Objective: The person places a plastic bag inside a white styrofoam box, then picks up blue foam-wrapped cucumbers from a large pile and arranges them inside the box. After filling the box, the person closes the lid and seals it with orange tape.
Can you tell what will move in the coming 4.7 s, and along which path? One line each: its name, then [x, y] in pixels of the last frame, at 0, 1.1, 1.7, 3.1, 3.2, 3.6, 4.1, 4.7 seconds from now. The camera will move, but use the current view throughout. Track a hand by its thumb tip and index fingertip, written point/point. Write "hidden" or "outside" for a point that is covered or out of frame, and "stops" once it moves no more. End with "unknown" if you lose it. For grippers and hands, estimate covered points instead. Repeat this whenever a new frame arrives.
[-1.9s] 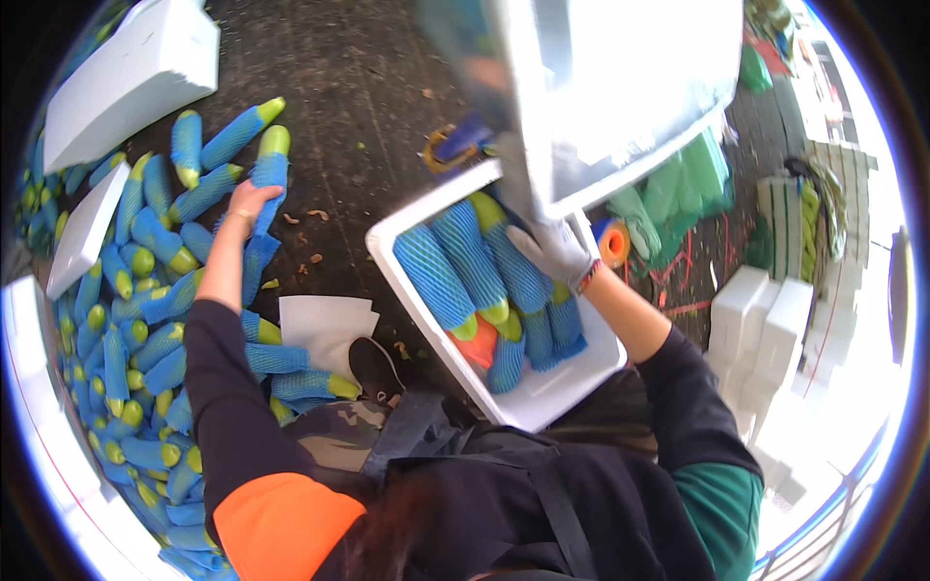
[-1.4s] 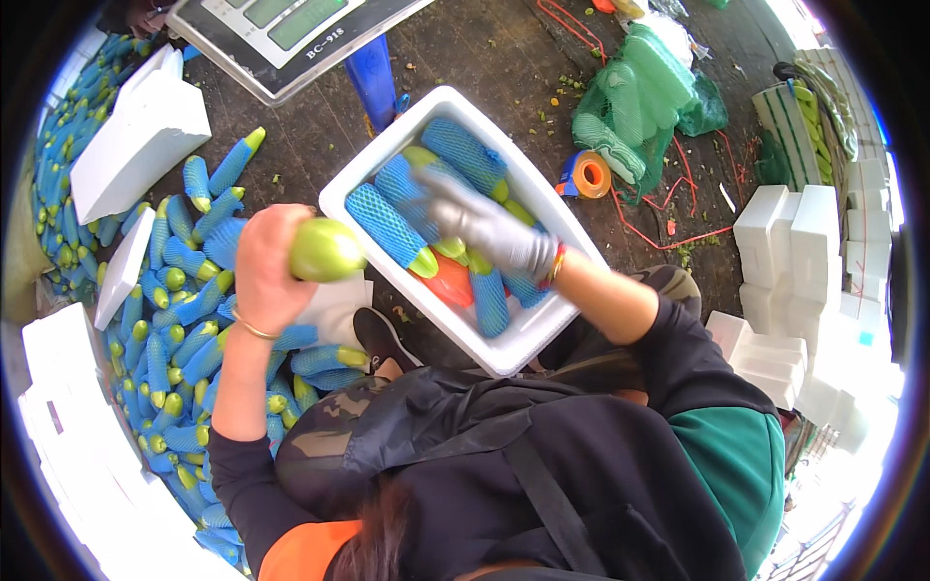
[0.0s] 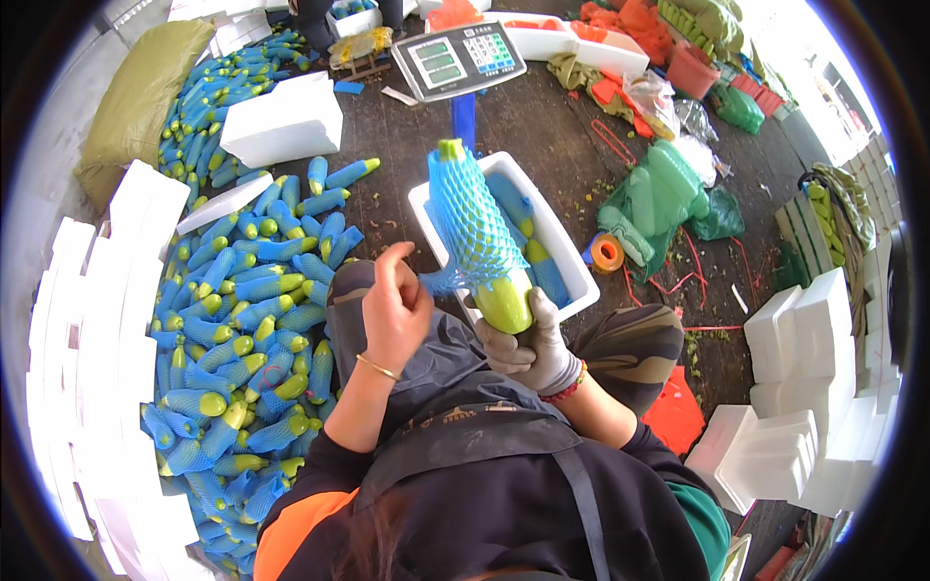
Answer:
blue-netted cucumber: [480, 240] [320, 349] [248, 344] hidden hidden hidden hidden hidden
blue-netted cucumber: hidden [200, 403] [200, 398] [522, 243] [499, 263] [480, 275] [486, 291] [486, 291]
blue-netted cucumber: hidden hidden hidden [203, 308] [209, 293] [365, 178] [512, 260] [523, 272]
left hand: [422, 288]/[416, 252] [335, 361]/[316, 354] [195, 400]/[201, 405] [206, 309]/[188, 306] [205, 290]/[197, 297] [385, 211]/[355, 155] [440, 179]/[438, 143] [330, 225]/[311, 208]
right hand: [540, 284]/[482, 315] [452, 302]/[430, 275] [292, 346]/[287, 306] [510, 269]/[539, 245] [492, 294]/[521, 266] [474, 310]/[505, 284] [500, 285]/[531, 256] [516, 283]/[537, 265]

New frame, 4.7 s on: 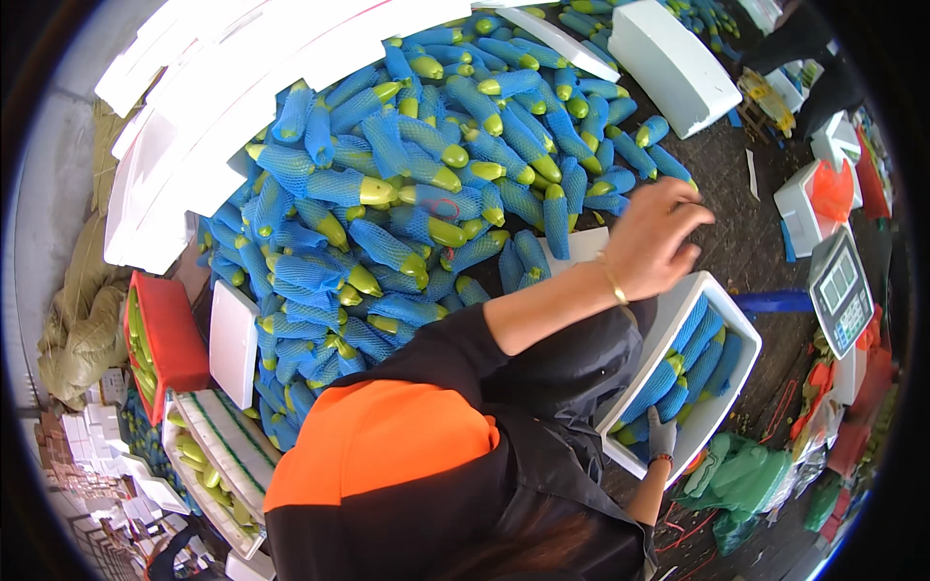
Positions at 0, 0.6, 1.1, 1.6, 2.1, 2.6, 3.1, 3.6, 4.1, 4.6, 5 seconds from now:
blue-netted cucumber: hidden [385, 176] [740, 429] [674, 421] stops
blue-netted cucumber: hidden hidden [289, 178] [444, 235] [704, 491] [696, 423] [671, 234] hidden hidden hidden hidden
blue-netted cucumber: [557, 222] [557, 222] [557, 222] [557, 222] [557, 222] [557, 222] [557, 222] [557, 222] [573, 213] [711, 309] [705, 325]
left hand: [682, 249]/[698, 227] [411, 196]/[388, 159] [291, 211]/[268, 194] [410, 231]/[446, 241] [709, 407]/[723, 390] [685, 423]/[695, 394] [642, 287]/[647, 214] [536, 259]/[524, 226] [568, 202]/[575, 218] [676, 246]/[667, 238] [609, 195]/[593, 182]
right hand: [651, 406]/[668, 411] [619, 354]/[698, 291] [716, 459]/[726, 424] [649, 424]/[676, 432] [726, 501]/[717, 461] [692, 422]/[690, 410] [695, 421]/[717, 418] [691, 414]/[710, 406] [692, 372]/[708, 360] [728, 325]/[695, 304] [678, 347]/[711, 340]

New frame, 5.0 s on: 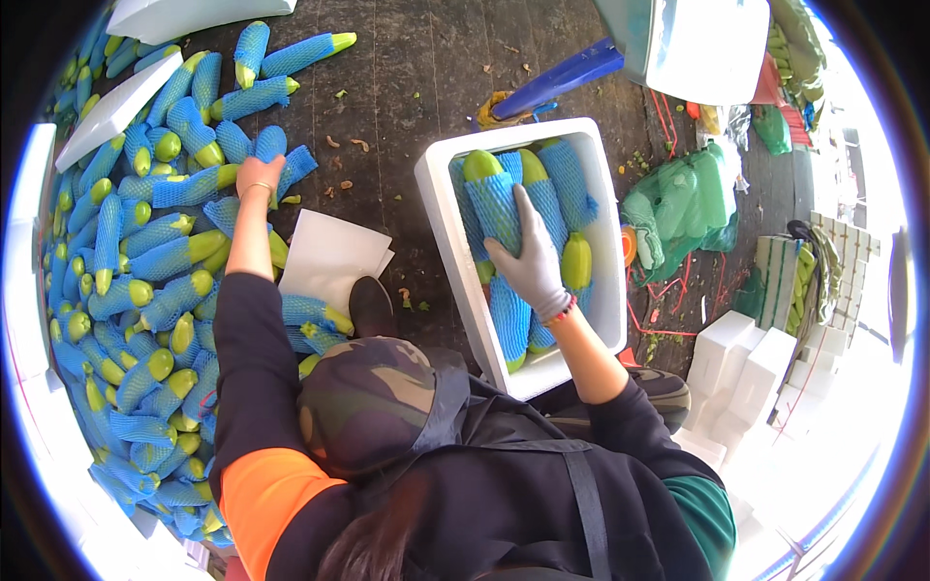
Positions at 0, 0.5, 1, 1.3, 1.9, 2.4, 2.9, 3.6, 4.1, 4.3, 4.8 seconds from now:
blue-netted cucumber: [494, 203] [488, 229] stops
blue-netted cucumber: [267, 150] [487, 222] [556, 196] [522, 193] [522, 204] stops
blue-netted cucumber: [235, 144] [235, 144] [233, 141] [240, 141] [616, 195] [556, 185] stops
blue-netted cucumber: [294, 170] [294, 170] [294, 170] [294, 170] [284, 171] [274, 156] [472, 323] [645, 388] [681, 233] [575, 176] [587, 183]
left hand: [281, 157]/[259, 164] [448, 299]/[453, 224] [266, 154]/[250, 137] [269, 144]/[246, 132] [304, 187]/[275, 156] [239, 163]/[275, 136] [445, 419]/[342, 215] [599, 419]/[643, 411] [544, 204]/[567, 201] [521, 225]/[566, 216] [300, 244]/[288, 239]
right hand: [492, 245]/[521, 191] [535, 267]/[509, 218] [560, 212]/[584, 180] [521, 215]/[551, 169] [605, 221]/[620, 181] [572, 207]/[578, 171] [446, 468]/[519, 298] [585, 375]/[668, 321] [658, 264]/[664, 227] [565, 220]/[587, 177] [600, 251]/[625, 231]

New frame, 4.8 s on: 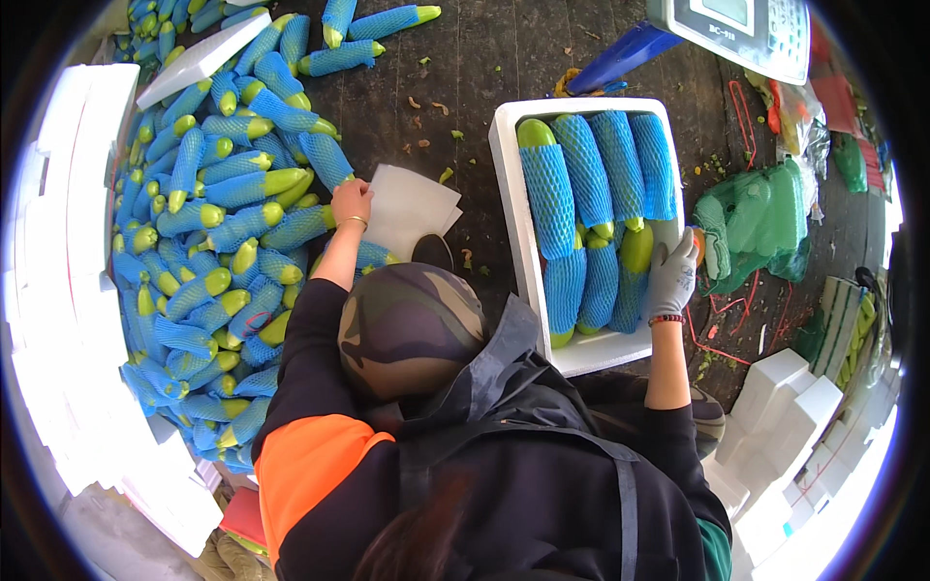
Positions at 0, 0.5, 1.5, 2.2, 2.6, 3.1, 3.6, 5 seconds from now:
white paper sheet: [407, 208] [402, 201] [350, 100] stops
white paper sheet: [448, 218] [448, 218] [416, 209] [352, 109] [397, 285] [429, 276] [387, 210] [481, 68]
white paper sheet: hidden hidden [420, 215] [297, 273] [407, 525] [483, 537] [560, 356] [611, 244]
left hand: [374, 196]/[363, 189] [359, 211]/[356, 211] [384, 173]/[372, 180] [365, 321]/[291, 254] [429, 502]/[381, 442] [533, 524]/[500, 459] [404, 184]/[392, 168] [545, 232]/[570, 187]
right hand: [665, 243]/[691, 227] [666, 241]/[689, 224] [664, 246]/[689, 223] [342, 373]/[339, 266] [454, 518]/[434, 432] [525, 511]/[500, 472] [683, 320]/[676, 311] [592, 304]/[596, 294]

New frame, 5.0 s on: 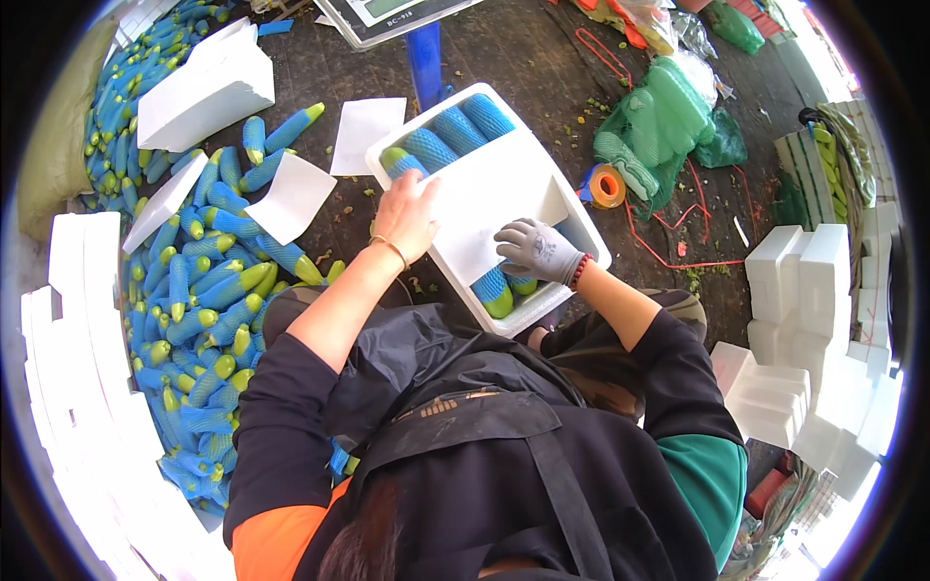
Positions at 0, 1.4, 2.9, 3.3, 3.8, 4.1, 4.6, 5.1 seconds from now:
white paper sheet: [487, 203] [511, 194] stops
blue-netted cucumber: hidden hidden [559, 262] [645, 193] [613, 215] [523, 234] [455, 216] [467, 240]
blue-netted cucumber: hidden hidden [250, 443] [452, 240] [511, 268] [531, 252] stops
left hand: [434, 222]/[433, 180] [248, 360]/[246, 354] [251, 479]/[228, 459] [434, 258]/[477, 223] [570, 281]/[535, 206] [525, 258]/[508, 216] [470, 269]/[449, 229] [490, 270]/[499, 239]
right hand: [509, 261]/[506, 251] [595, 202]/[599, 175] [604, 301]/[530, 226] [668, 208]/[638, 177] [632, 235]/[618, 198] [576, 287]/[611, 217] [506, 304]/[490, 280] [495, 314]/[517, 269]

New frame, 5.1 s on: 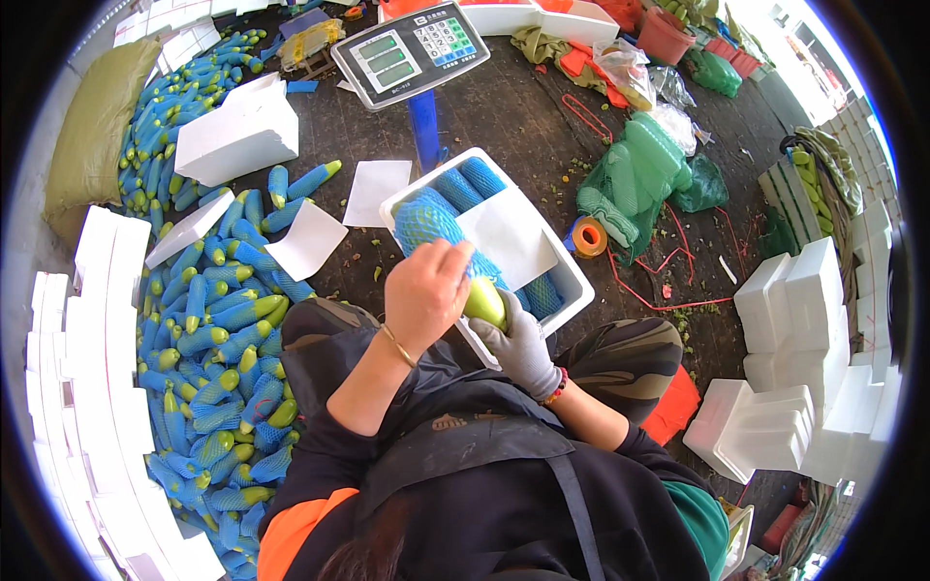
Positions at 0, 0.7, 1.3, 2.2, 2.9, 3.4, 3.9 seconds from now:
blue-netted cucumber: [448, 259] [517, 300] [546, 270] stops
blue-netted cucumber: [260, 404] [260, 404] [260, 404] [340, 326] [496, 297] stops
red string loop: [264, 409] [264, 409] [264, 409] [226, 287] [453, 260] [468, 255] [452, 221]
left hand: [463, 276]/[467, 248] [495, 322]/[504, 289] [296, 417]/[282, 405] [289, 347]/[303, 303] [440, 242]/[437, 218] [399, 211]/[400, 215] [459, 252]/[460, 251]
right hand: [472, 325]/[493, 291] [517, 326]/[511, 261] [560, 275]/[569, 246] [362, 327]/[319, 270] [553, 274]/[571, 245] [590, 259]/[606, 244] [557, 295]/[568, 256]

